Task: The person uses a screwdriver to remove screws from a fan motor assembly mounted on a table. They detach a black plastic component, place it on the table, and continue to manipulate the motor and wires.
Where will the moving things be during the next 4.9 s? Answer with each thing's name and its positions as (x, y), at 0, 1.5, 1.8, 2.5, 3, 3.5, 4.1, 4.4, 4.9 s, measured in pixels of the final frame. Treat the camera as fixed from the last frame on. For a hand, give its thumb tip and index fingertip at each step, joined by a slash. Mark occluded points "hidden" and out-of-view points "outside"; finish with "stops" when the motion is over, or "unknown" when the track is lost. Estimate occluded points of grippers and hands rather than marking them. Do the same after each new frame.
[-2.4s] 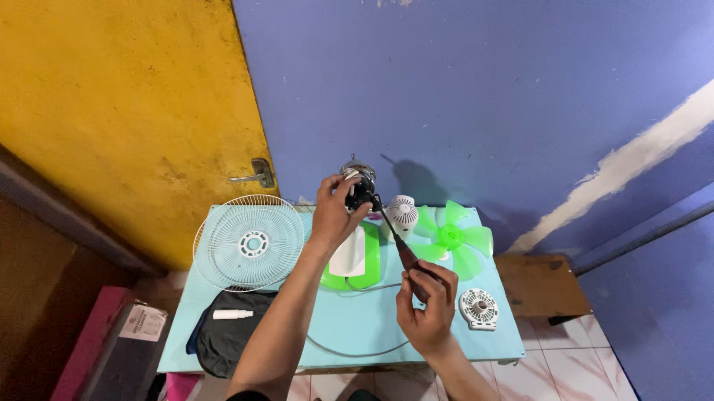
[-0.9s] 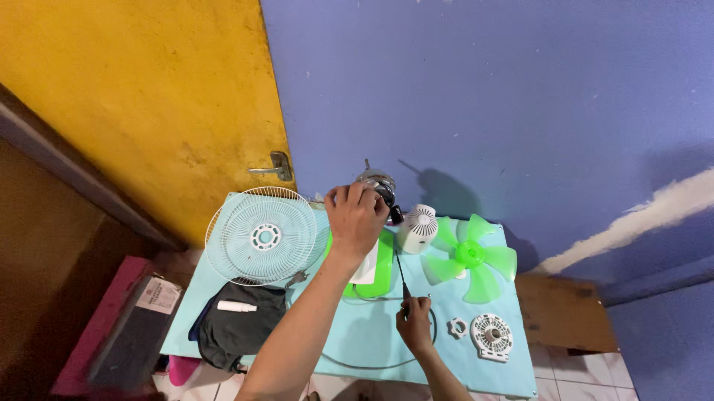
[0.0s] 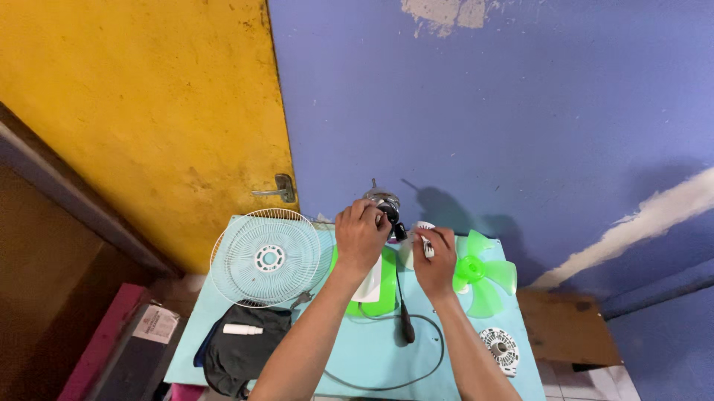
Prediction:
left hand: (384, 217)/(379, 215) (382, 220)/(377, 213) (382, 219)/(377, 212) (380, 221)/(376, 214) (384, 224)/(379, 217) (382, 231)/(382, 217) (384, 249)/(395, 221) (395, 270)/(402, 245) (422, 335)/(430, 324)
right hand: (418, 240)/(419, 234) (394, 224)/(390, 217) (393, 227)/(388, 217) (392, 227)/(387, 218) (393, 228)/(392, 224) (389, 226)/(392, 223) (414, 237)/(418, 230) (429, 260)/(432, 254) (435, 331)/(441, 328)

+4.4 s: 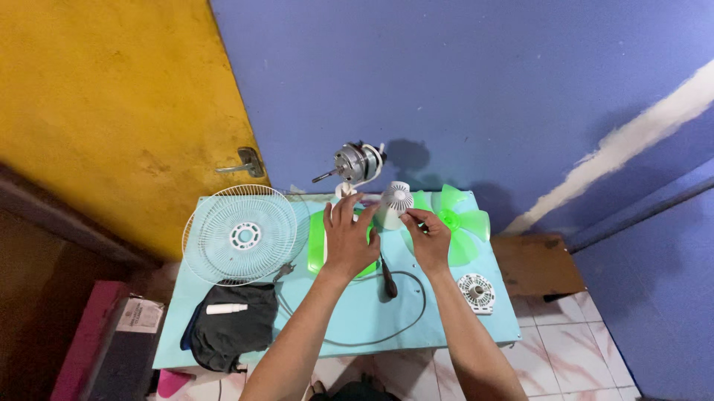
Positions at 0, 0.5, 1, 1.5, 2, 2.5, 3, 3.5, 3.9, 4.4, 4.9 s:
metal fan motor with black gearbox: (358, 164) (358, 164) (358, 164) (358, 164) (358, 164) (357, 162) (362, 168) (362, 179) (354, 174) stops
left hand: (373, 231)/(376, 205) (406, 290)/(412, 278) (407, 309)/(411, 296) (406, 310)/(409, 295) (399, 227)/(394, 212) (373, 182)/(364, 152) (369, 180)/(358, 158) (372, 201)/(359, 166) (362, 204)/(349, 176) (357, 202)/(344, 175) (354, 202)/(343, 177)
right hand: (405, 218)/(408, 211) (418, 285)/(423, 280) (418, 298)/(420, 294) (424, 295)/(424, 290) (417, 237)/(419, 232) (392, 184)/(393, 170) (384, 184)/(388, 162) (388, 204)/(387, 184) (374, 208)/(371, 195) (370, 209)/(376, 191) (378, 199)/(387, 197)

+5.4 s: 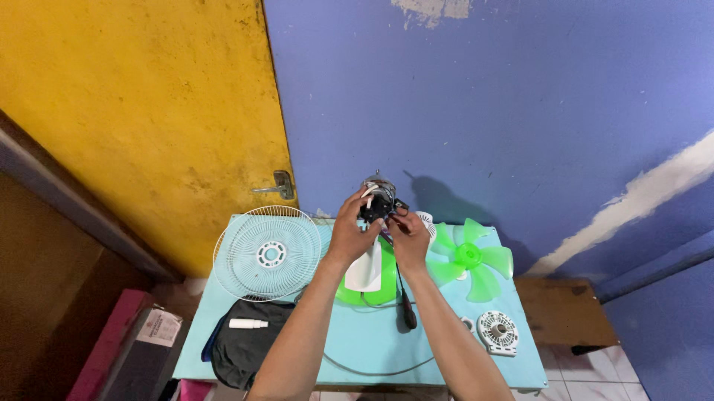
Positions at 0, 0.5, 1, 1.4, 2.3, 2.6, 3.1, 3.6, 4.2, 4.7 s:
left hand: (380, 221)/(369, 197) (381, 224)/(372, 199) (381, 224)/(371, 200) (382, 223)/(370, 197) (403, 277)/(394, 272) (420, 321)/(417, 319) (428, 345)/(429, 334) (424, 346)/(428, 332) (431, 337)/(434, 323) (429, 326)/(429, 313)
right hand: (391, 222)/(395, 212) (390, 215)/(400, 209) (391, 213)/(400, 210) (393, 220)/(408, 217) (427, 260)/(429, 256) (444, 304)/(448, 299) (439, 325)/(446, 313) (439, 325)/(446, 315) (443, 336)/(448, 318) (439, 322)/(444, 312)

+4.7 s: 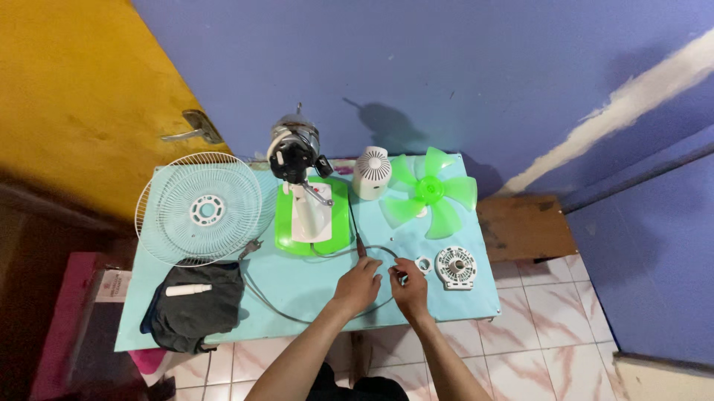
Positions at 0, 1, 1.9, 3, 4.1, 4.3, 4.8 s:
small metal link arm: (318, 196) (318, 196) hidden (291, 183) (289, 182) (288, 182) hidden
left hand: (378, 278)/(380, 263) (261, 180)/(260, 168) (288, 174)/(280, 164) (291, 175)/(286, 175) (291, 175)/(285, 175) (290, 175)/(286, 175) (293, 172)/(287, 170)
right hand: (390, 271)/(396, 261) (308, 197)/(312, 185) (307, 176)/(313, 157) (353, 233)/(358, 230) (321, 190)/(330, 177) (309, 182)/(318, 168) (305, 172)/(317, 158)

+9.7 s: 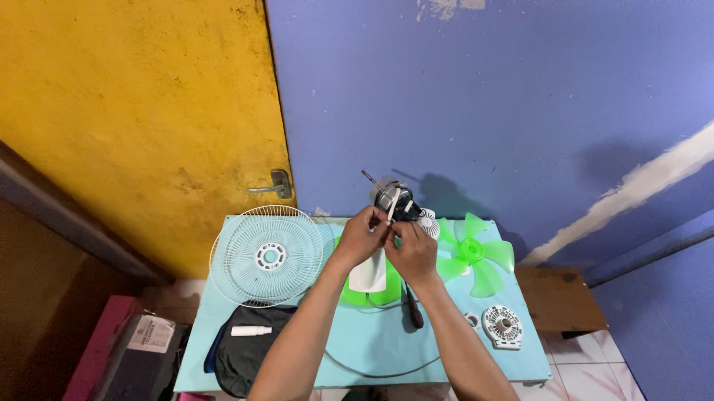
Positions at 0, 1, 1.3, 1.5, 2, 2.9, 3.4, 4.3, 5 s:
metal fan motor with black gearbox: (394, 200) (394, 201) (395, 200) (395, 202) (400, 189) (387, 186) stops
small metal link arm: hidden hidden hidden (384, 229) (384, 230) (437, 314) hidden hidden hidden
left hand: (387, 223)/(384, 221) (385, 223)/(386, 223) (384, 222)/(381, 217) (387, 225)/(381, 216) (392, 237)/(382, 222) (440, 315)/(437, 309) (441, 335)/(438, 333) (438, 337)/(438, 334) (402, 238)/(393, 230)
right hand: (392, 230)/(395, 231) (389, 234)/(394, 230) (392, 237)/(397, 231) (398, 238)/(403, 233) (416, 253)/(418, 250) (443, 316)/(443, 311) (452, 331)/(452, 327) (446, 336)/(446, 332) (442, 278)/(440, 274)

